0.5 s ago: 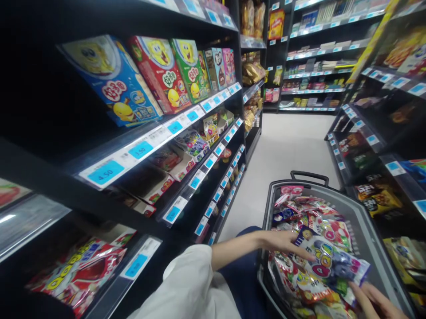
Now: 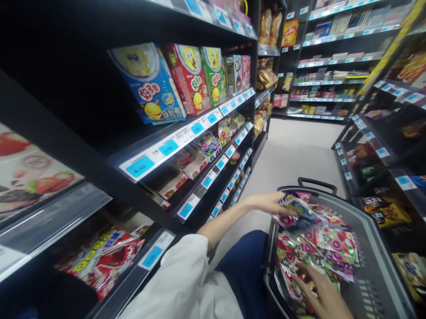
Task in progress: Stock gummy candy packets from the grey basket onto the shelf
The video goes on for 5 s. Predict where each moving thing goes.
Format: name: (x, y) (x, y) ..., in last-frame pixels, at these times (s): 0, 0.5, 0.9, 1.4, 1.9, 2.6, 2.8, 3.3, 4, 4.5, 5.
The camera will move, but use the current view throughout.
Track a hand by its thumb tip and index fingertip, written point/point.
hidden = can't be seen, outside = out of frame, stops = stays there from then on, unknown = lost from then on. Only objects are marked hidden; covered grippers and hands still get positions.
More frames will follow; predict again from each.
blue-purple gummy packet: (297, 213) (218, 136) (218, 140) (217, 144) (207, 144) (206, 143) (205, 144) (206, 143) (203, 142) (212, 142) (216, 147)
left hand: (302, 229)/(299, 225) (214, 139)/(216, 129) unknown
right hand: (304, 277)/(300, 268) (276, 307)/(273, 270) (277, 308)/(271, 272) unknown

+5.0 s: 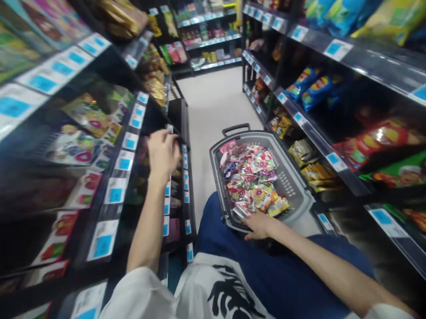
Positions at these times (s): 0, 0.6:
left hand: (177, 144)/(178, 137) (261, 173)/(261, 158)

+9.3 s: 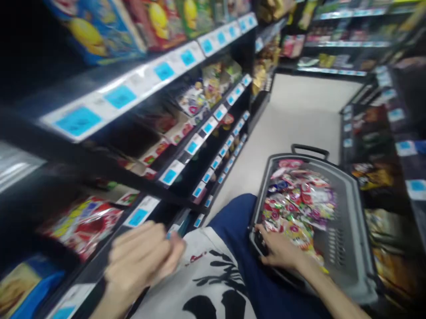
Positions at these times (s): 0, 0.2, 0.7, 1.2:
left hand: (180, 233)/(166, 263) (254, 221)/(252, 224) (280, 216)/(279, 212) (282, 214)/(284, 214)
right hand: (266, 258)/(256, 231) (257, 252)/(257, 233) (258, 233)/(258, 235) (291, 227)/(292, 220)

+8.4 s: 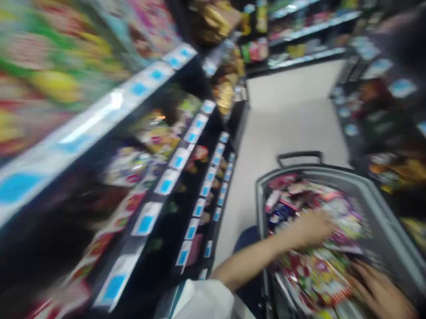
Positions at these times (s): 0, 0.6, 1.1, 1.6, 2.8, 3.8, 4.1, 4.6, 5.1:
orange-yellow gummy packet: (326, 273) (326, 273) (346, 268) (369, 276) (398, 262) (397, 253) (393, 253) stops
left hand: (324, 234)/(328, 232) (325, 234)/(332, 237) (353, 275)/(346, 264) (357, 294)/(361, 274) (367, 254)/(355, 224) (370, 271)/(345, 258) (368, 272)/(345, 259) (366, 274)/(345, 260) (361, 273)/(350, 265)

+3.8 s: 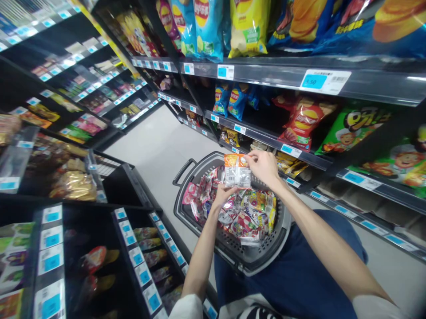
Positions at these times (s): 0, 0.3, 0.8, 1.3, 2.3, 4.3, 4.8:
orange-yellow gummy packet: (237, 171) (237, 172) (237, 173) (237, 173) (247, 182) hidden (252, 200)
right hand: (245, 156)/(245, 161) (244, 156)/(244, 161) (244, 157)/(244, 162) (239, 157)/(246, 164) (247, 188)/(251, 185) unknown

